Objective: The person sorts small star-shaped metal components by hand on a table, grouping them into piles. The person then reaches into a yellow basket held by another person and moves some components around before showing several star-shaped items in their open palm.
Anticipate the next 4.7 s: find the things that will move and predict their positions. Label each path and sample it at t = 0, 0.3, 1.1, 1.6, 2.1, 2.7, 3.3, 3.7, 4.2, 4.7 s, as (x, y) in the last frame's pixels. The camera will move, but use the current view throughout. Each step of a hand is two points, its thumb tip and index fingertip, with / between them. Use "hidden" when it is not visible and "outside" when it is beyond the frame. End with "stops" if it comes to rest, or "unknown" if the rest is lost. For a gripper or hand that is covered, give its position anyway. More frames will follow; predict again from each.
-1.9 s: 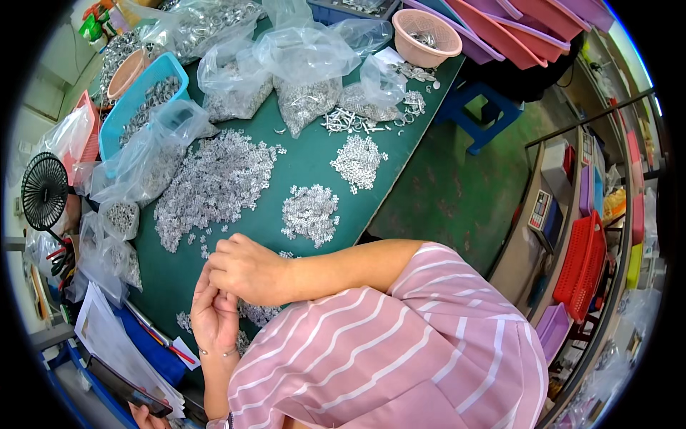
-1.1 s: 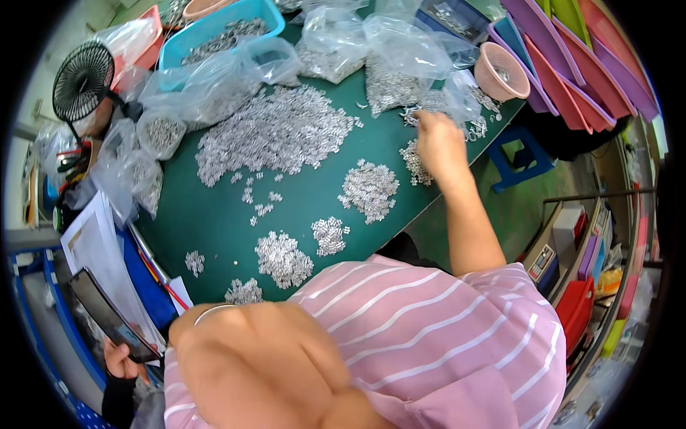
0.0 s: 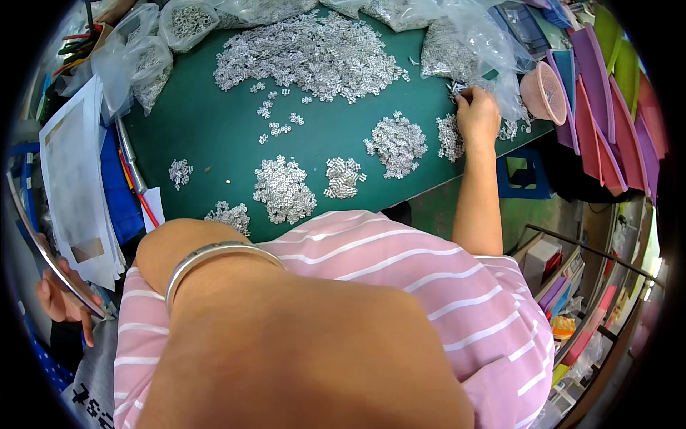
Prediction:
right hand: (458, 96)/(464, 94) (474, 90)/(476, 89) (470, 95)/(473, 90) (480, 86)/(482, 81) (486, 103)/(485, 98) (477, 122)/(479, 122) (473, 118)/(477, 123) (481, 104)/(482, 105) (407, 279)/(408, 278) (521, 386)/(534, 393)

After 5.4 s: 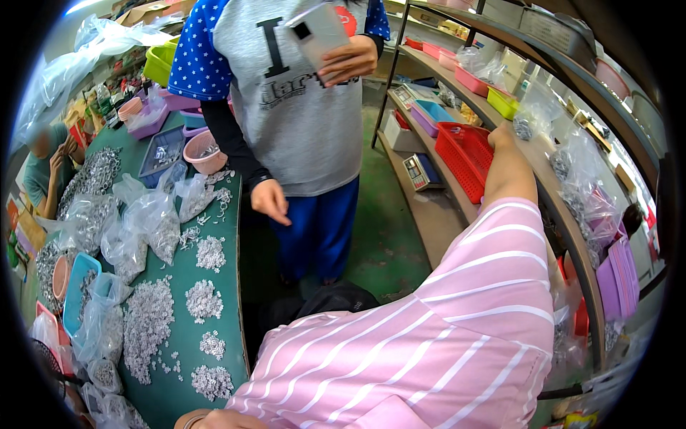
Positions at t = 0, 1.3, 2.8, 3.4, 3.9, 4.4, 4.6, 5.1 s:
handful of small star-shaped metal pieces: hidden hidden (205, 285) (192, 308) (194, 332) (197, 353) (198, 360) hidden
left hand: outside outside (172, 279)/(192, 250) (157, 311)/(175, 286) (191, 350)/(197, 336) (197, 359)/(198, 348) (194, 363)/(194, 354) (182, 368)/(182, 362)
right hand: (494, 134)/(503, 122) (285, 322)/(284, 319) (259, 368)/(259, 371) (195, 313)/(183, 305) (211, 349)/(202, 350) (204, 353)/(194, 356) (193, 349)/(185, 350) (173, 313)/(172, 308)

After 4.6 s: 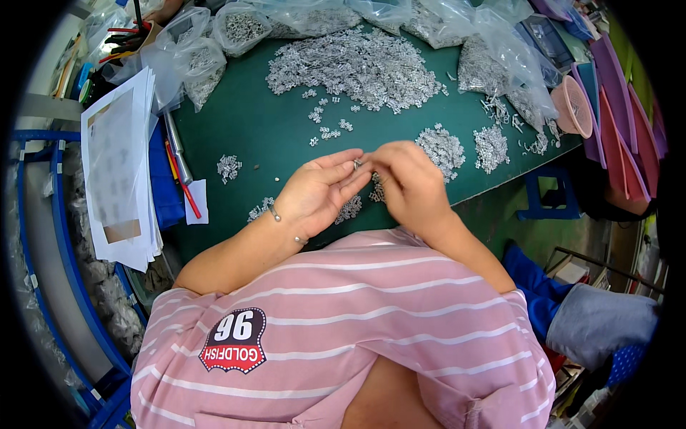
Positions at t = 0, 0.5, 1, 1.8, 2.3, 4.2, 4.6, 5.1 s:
handful of small star-shaped metal pieces: (356, 164) hidden hidden hidden hidden (410, 167) (481, 174) (483, 188)
left hand: (350, 162)/(361, 154) (338, 149)/(343, 141) (342, 146)/(345, 141) (333, 139)/(338, 132) (321, 130)/(340, 128) (422, 151)/(429, 147) (495, 161)/(497, 165) (496, 177)/(498, 181)
right hand: (381, 166)/(376, 158) (397, 103)/(403, 100) (376, 114)/(375, 111) (356, 115)/(355, 103) (324, 167)/(326, 160) (623, 271)/(634, 270) unknown

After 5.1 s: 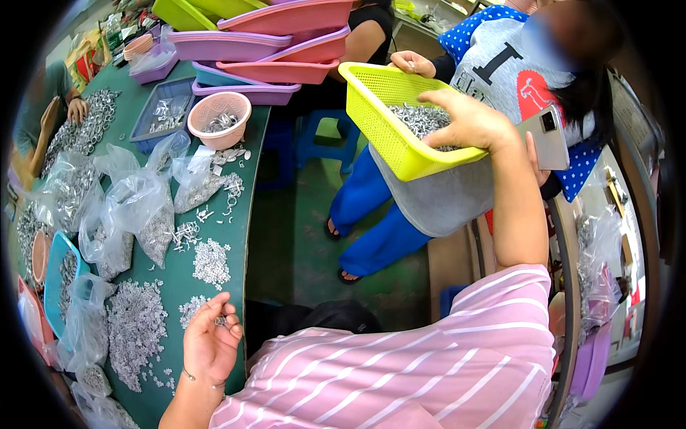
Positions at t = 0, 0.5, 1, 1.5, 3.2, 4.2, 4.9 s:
yellow plastic basket of metal parts: (413, 122) (409, 151) (396, 176) (400, 181) (393, 182) (396, 178) (388, 184)
handful of small star-shaped metal pieces: (222, 321) (237, 321) hidden hidden hidden hidden hidden
small curved metal piece: hidden hidden hidden hidden (411, 173) (417, 108) (409, 113)
left hand: (216, 305)/(225, 296) (233, 307)/(241, 297) (299, 274)/(310, 270) (381, 215)/(376, 231) (374, 218)/(369, 234) stops
right hand: (429, 141)/(425, 98) (425, 170)/(414, 139) (416, 188)/(397, 173) (422, 192)/(410, 187) (413, 180)/(410, 174) (420, 111)/(420, 106) (412, 115)/(412, 107)

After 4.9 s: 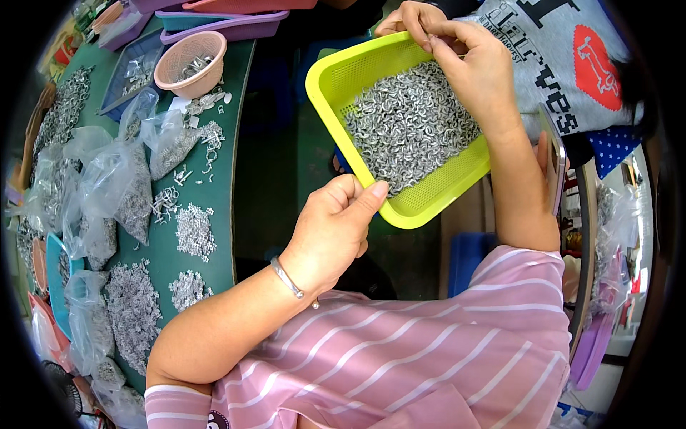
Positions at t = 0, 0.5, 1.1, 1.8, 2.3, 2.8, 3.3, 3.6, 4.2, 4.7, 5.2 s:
yellow plastic basket of metal parts: (403, 128) hidden hidden (395, 119) (387, 116) (390, 119) (392, 121) (394, 119) (395, 126) stops
right hand: (435, 39)/(435, 29) (440, 44)/(439, 38) (475, 47)/(466, 40) (377, 146)/(371, 136) (365, 150)/(363, 138) (390, 73)/(388, 78) (352, 142)/(355, 138) (347, 141)/(350, 136) (388, 153)/(377, 141) (391, 172)/(377, 158) (442, 137)/(428, 122)

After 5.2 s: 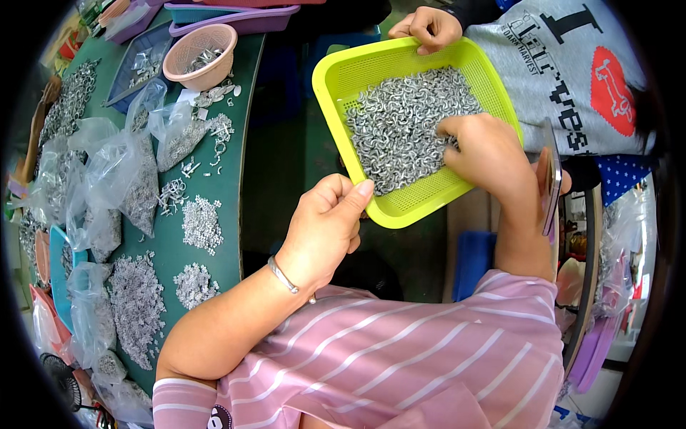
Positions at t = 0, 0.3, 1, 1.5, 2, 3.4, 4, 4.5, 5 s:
yellow plastic basket of metal parts: (415, 130) (417, 129) (403, 140) (398, 144) hidden (384, 144) (355, 150) (315, 157) (316, 131)
left hand: (372, 180)/(359, 205) (369, 179)/(358, 202) (354, 198)/(345, 218) (347, 205)/(338, 226) unknown
right hand: (457, 142)/(444, 125) (433, 131)/(417, 100) (404, 163)/(375, 125) (410, 187)/(383, 175) (384, 158)/(360, 134) (367, 161)/(369, 157) (339, 167)/(344, 168) (288, 154)/(289, 155) (281, 112)/(274, 102)

